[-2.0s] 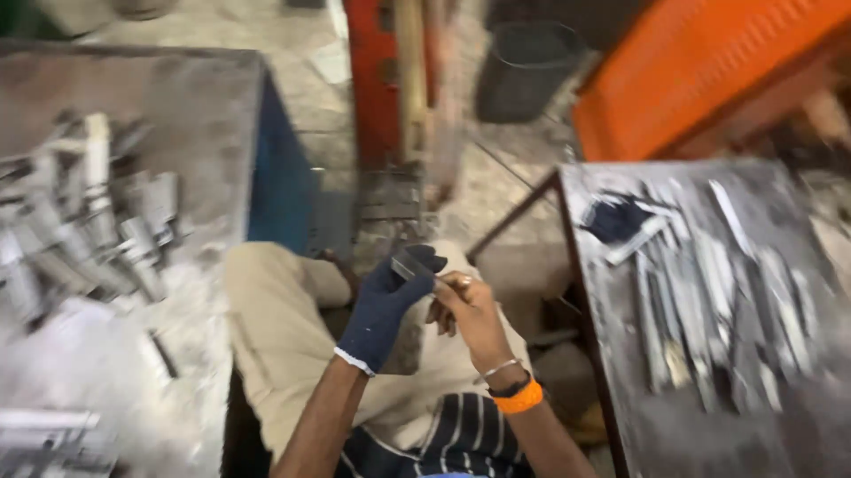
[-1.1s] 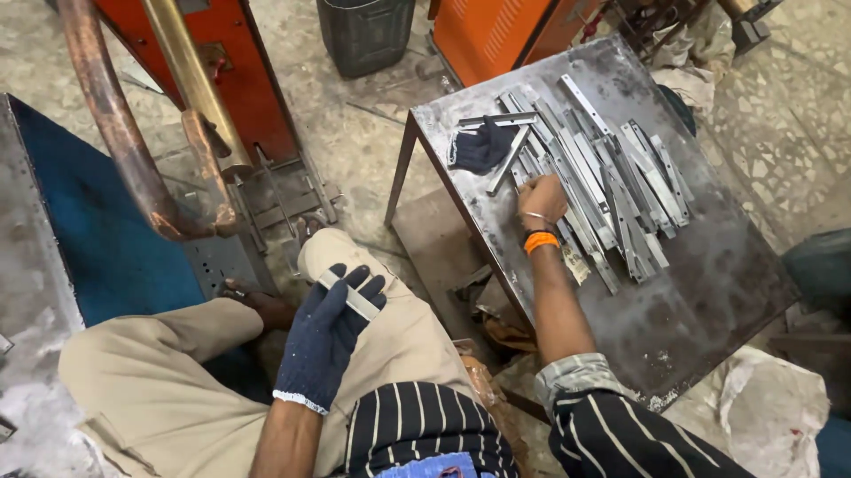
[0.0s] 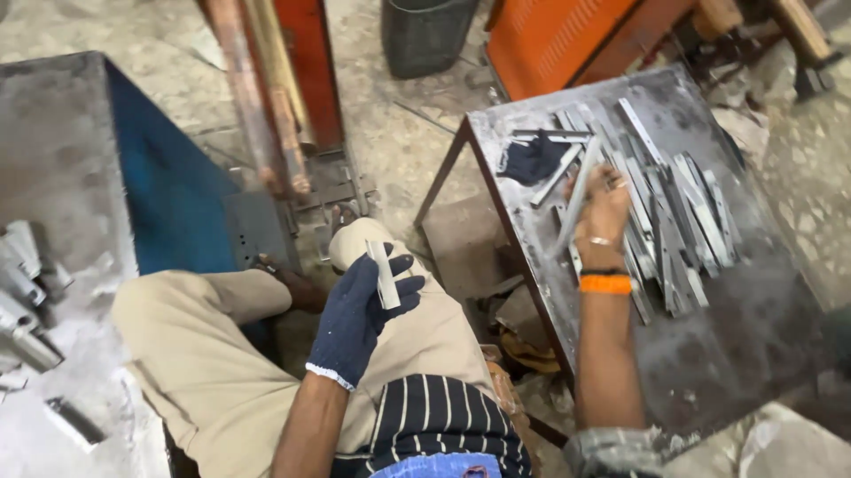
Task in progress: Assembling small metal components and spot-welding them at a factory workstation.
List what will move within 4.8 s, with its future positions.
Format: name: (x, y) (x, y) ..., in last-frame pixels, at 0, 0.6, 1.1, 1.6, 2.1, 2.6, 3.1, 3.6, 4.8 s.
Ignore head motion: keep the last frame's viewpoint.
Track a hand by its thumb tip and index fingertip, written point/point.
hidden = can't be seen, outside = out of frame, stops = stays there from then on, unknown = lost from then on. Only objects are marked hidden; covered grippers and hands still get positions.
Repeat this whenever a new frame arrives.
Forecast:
short metal channel: (383, 275) (311, 292) (292, 262) (286, 251) (299, 243) (299, 243) (298, 246) (303, 245) (345, 203)
long metal strip with holes: (576, 197) (361, 279) (299, 289) (273, 284) (286, 275) (283, 278) (285, 280) (288, 279) (325, 232)
left hand: (367, 262)/(389, 249) (281, 292)/(299, 272) (284, 281)/(303, 274) (275, 282)/(292, 258) (295, 280)/(303, 261) (290, 284)/(293, 257) (282, 275)/(308, 266) (290, 279)/(311, 267) (330, 224)/(337, 225)
right hand: (592, 170)/(590, 172) (360, 275)/(352, 261) (312, 293)/(302, 274) (319, 306)/(303, 278) (330, 302)/(321, 275) (326, 303)/(318, 277) (324, 310)/(313, 278) (324, 304)/(318, 281) (360, 267)/(357, 231)

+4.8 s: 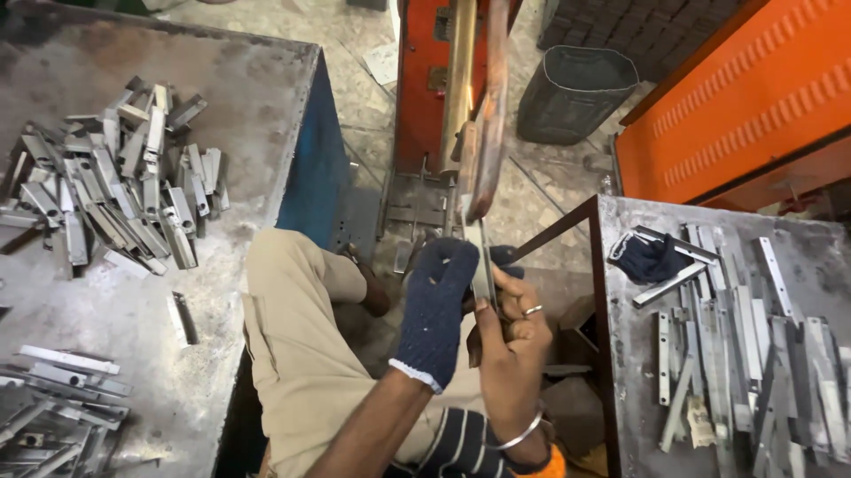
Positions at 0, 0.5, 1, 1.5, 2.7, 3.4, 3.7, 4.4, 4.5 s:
short metal channel: (473, 236) (457, 171) (457, 166) (453, 196) (60, 318) stops
long metal strip with holes: (480, 259) (461, 207) (459, 200) (456, 229) (27, 338) stops
short metal channel: hidden hidden hidden hidden (168, 347) (351, 277) (444, 282) (502, 314) (483, 306)
long metal strip with holes: (664, 358) (664, 358) (664, 358) (664, 358) (664, 358) (664, 358) (664, 358) (643, 339) (639, 356)
left hand: (470, 252)/(472, 255) (443, 237)/(445, 224) (456, 251)/(441, 207) (436, 281)/(436, 257) (171, 360)/(172, 368) (326, 297)/(325, 284) (440, 284)/(455, 273) (499, 300)/(519, 307) (481, 291)/(502, 300)
right hand: (481, 299)/(489, 266) (460, 258)/(473, 208) (454, 245)/(466, 206) (453, 291)/(467, 251) (239, 399)/(232, 381) (390, 276)/(387, 266) (464, 323)/(465, 305) (636, 359)/(640, 363) (631, 358)/(631, 363)

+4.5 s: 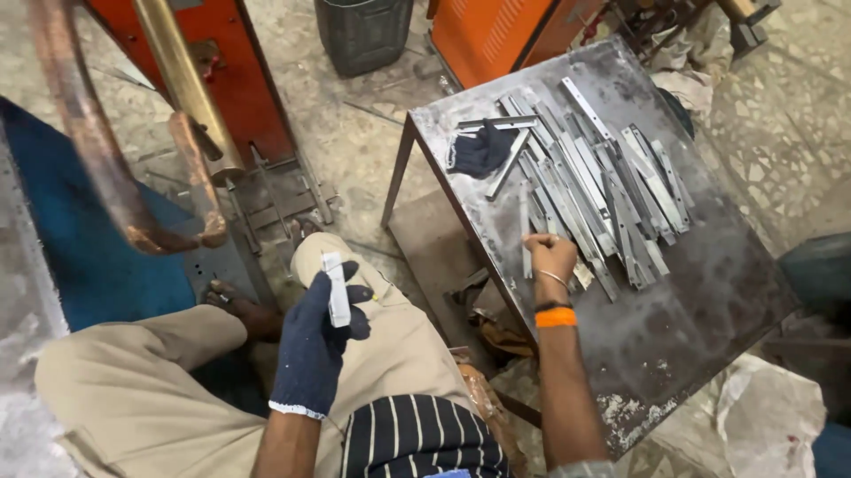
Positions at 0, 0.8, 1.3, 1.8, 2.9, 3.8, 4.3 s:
short metal channel: (336, 289) (221, 312) (178, 326) (199, 311) (200, 306) (211, 300) (216, 296)
long metal strip with holes: (525, 236) (220, 350) (164, 375) (183, 358) (195, 351) (206, 344) (206, 342)
left hand: (321, 279)/(357, 270) (219, 334)/(241, 318) (180, 351)/(217, 318) (211, 345)/(224, 303) (209, 331)/(236, 304) (221, 325)/(245, 297) (223, 324)/(255, 299)
right hand: (524, 239)/(527, 243) (259, 331)/(249, 313) (249, 380)/(227, 338) (268, 351)/(258, 328) (265, 352)/(250, 326) (270, 345)/(257, 323) (275, 347)/(262, 321)

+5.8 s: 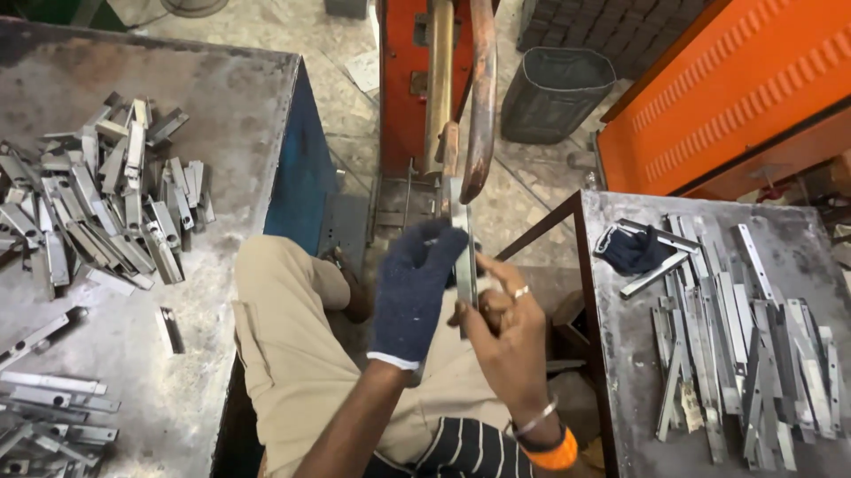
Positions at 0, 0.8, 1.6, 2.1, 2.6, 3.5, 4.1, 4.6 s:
short metal channel: (460, 215) (456, 167) (285, 257) hidden hidden hidden hidden hidden
long metal strip with holes: (465, 266) (458, 204) (304, 281) hidden hidden hidden hidden hidden
short metal channel: (170, 331) (170, 331) (170, 331) (170, 331) (181, 323) (422, 309) (509, 334) (505, 339)
long metal strip with holes: (669, 392) (669, 392) (669, 392) (669, 392) (669, 392) (669, 392) (669, 392) (699, 328)
left hand: (460, 241)/(472, 235) (462, 263)/(439, 208) (295, 282)/(314, 269) (147, 368)/(117, 380) (172, 342)/(167, 349) (407, 292)/(426, 285) (515, 307)/(529, 307) (511, 312)/(523, 313)
right hand: (464, 304)/(478, 256) (457, 261)/(469, 219) (321, 318)/(316, 280) (250, 411)/(239, 381) (275, 383)/(268, 363) (475, 339)/(477, 316) (656, 352)/(682, 354) (645, 341)/(662, 335)

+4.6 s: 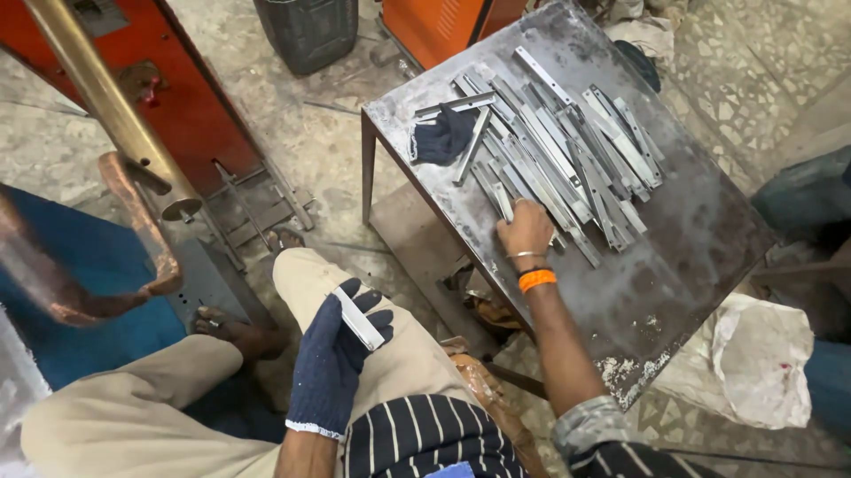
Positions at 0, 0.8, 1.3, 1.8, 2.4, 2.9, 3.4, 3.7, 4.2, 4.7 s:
short metal channel: (358, 319) (354, 320) (349, 324) (235, 342) (267, 358) (214, 343) (169, 354) (174, 347) (181, 345) (183, 345)
long metal strip with holes: (504, 203) (517, 209) (500, 222) (229, 407) (135, 428) outside outside outside outside outside
left hand: (330, 301)/(356, 285) (322, 305)/(350, 289) (317, 312)/(344, 294) (189, 352)/(208, 332) (216, 367)/(234, 336) (195, 366)/(224, 330) (170, 383)/(205, 378) (171, 388)/(206, 380) (194, 396)/(197, 365) (179, 393)/(207, 359)
right hand: (506, 216)/(516, 201) (533, 195)/(536, 187) (517, 227)/(523, 226) (343, 327)/(331, 304) (274, 331)/(265, 305) (239, 382)/(231, 356) (222, 411)/(179, 380) (232, 398)/(207, 366) (225, 401)/(210, 371) (232, 395)/(218, 367)

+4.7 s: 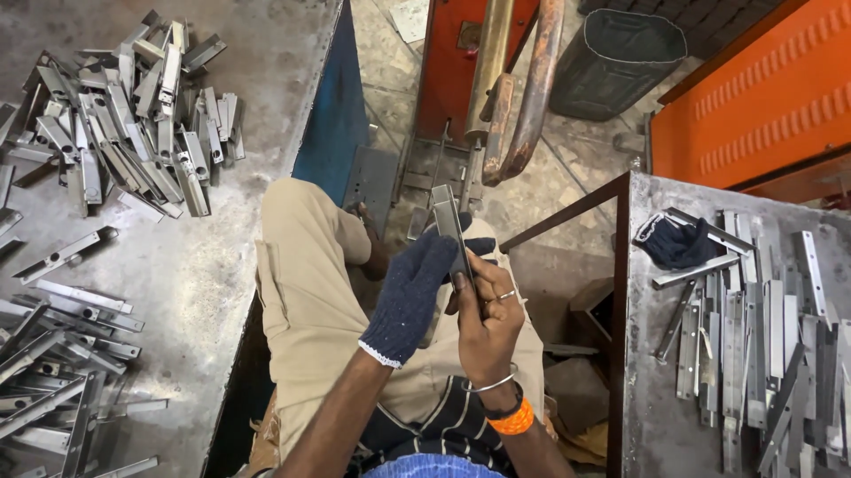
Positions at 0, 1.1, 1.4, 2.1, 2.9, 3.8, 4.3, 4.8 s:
short metal channel: (447, 220) (436, 209) (440, 210) (449, 211) (499, 191) (515, 173) (516, 112) (517, 118)
long metal strip with holes: (456, 246) (448, 238) (450, 239) (458, 240) (504, 226) (520, 212) (515, 155) (515, 165)
left hand: (447, 248)/(464, 242) (435, 237)/(448, 235) (441, 235)/(459, 229) (448, 241)/(457, 242) (497, 215)/(523, 219) (514, 188)/(531, 206) (498, 194)/(502, 177) (513, 211)/(506, 182)
right hand: (459, 279)/(467, 253) (455, 279)/(458, 239) (458, 277)/(463, 242) (465, 280)/(470, 245) (498, 270)/(512, 229) (514, 257)/(534, 208) (510, 204)/(528, 158) (505, 209)/(524, 167)

